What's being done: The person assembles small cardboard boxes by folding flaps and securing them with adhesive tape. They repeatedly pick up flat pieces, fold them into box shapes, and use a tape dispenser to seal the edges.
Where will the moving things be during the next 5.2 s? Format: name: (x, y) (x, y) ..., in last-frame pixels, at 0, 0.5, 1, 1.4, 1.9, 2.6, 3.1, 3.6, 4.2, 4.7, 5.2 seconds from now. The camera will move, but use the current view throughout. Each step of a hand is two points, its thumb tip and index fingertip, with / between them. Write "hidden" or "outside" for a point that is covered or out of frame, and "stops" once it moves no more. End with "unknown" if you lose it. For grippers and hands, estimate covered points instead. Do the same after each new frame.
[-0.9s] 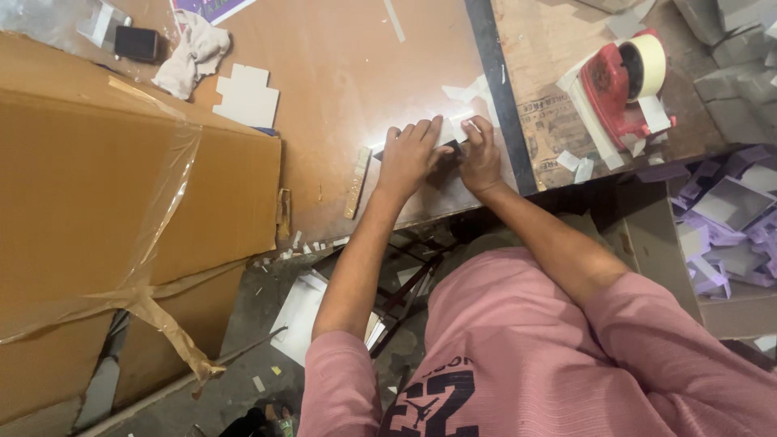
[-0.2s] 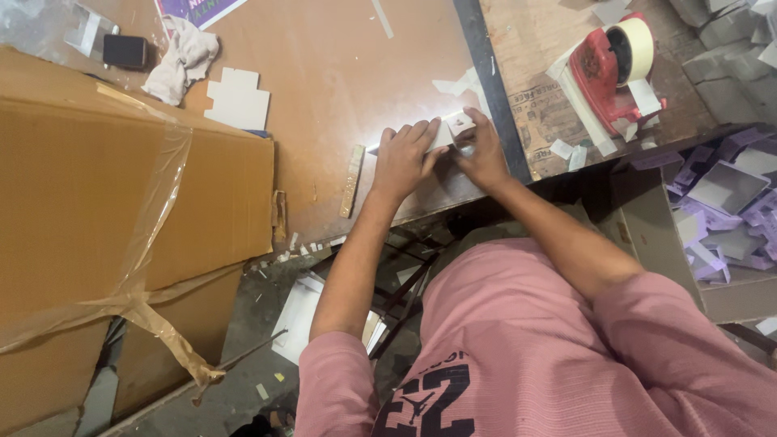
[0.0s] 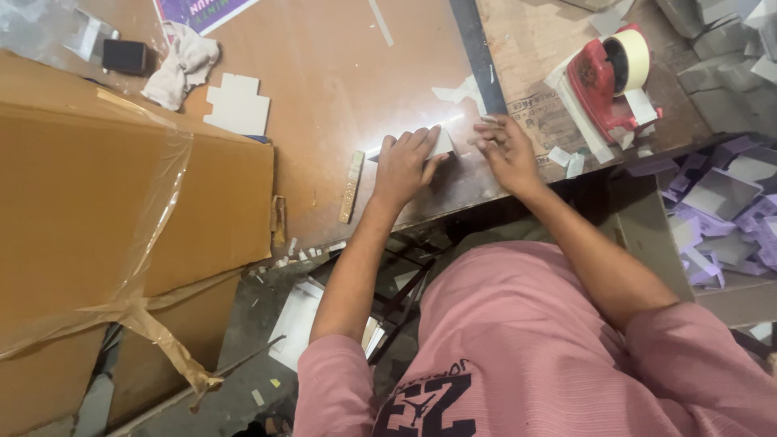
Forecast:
small white cardboard box: (435, 143) (432, 142) (429, 142) (432, 148) (444, 168) (439, 166) (444, 166) (446, 168) (443, 166) (449, 152) (451, 153)
left hand: (445, 157)/(436, 126) (443, 155)/(433, 125) (443, 155)/(434, 122) (444, 153)/(429, 122) (444, 134)/(431, 138) (447, 143)/(437, 159) (444, 141)/(434, 160) (446, 141)/(437, 159) (456, 154)/(435, 165) (450, 164)/(438, 135) (456, 168)/(446, 137)
right hand: (476, 145)/(484, 117) (455, 138)/(465, 80) (444, 140)/(448, 103) (455, 141)/(480, 100) (461, 180)/(464, 136) (472, 142)/(469, 136) (459, 169)/(464, 124) (454, 165)/(460, 128) (471, 158)/(472, 143) (465, 169)/(461, 136) (639, 102)/(659, 100)

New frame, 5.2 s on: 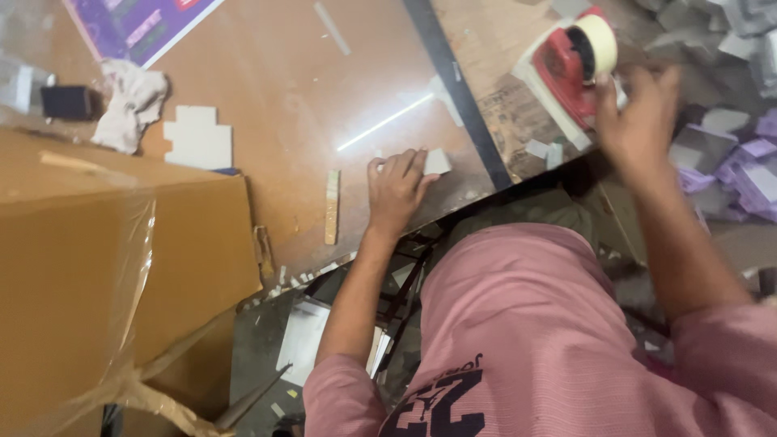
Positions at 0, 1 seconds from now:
right hand: (609, 83)/(628, 78) (626, 95)/(663, 60)

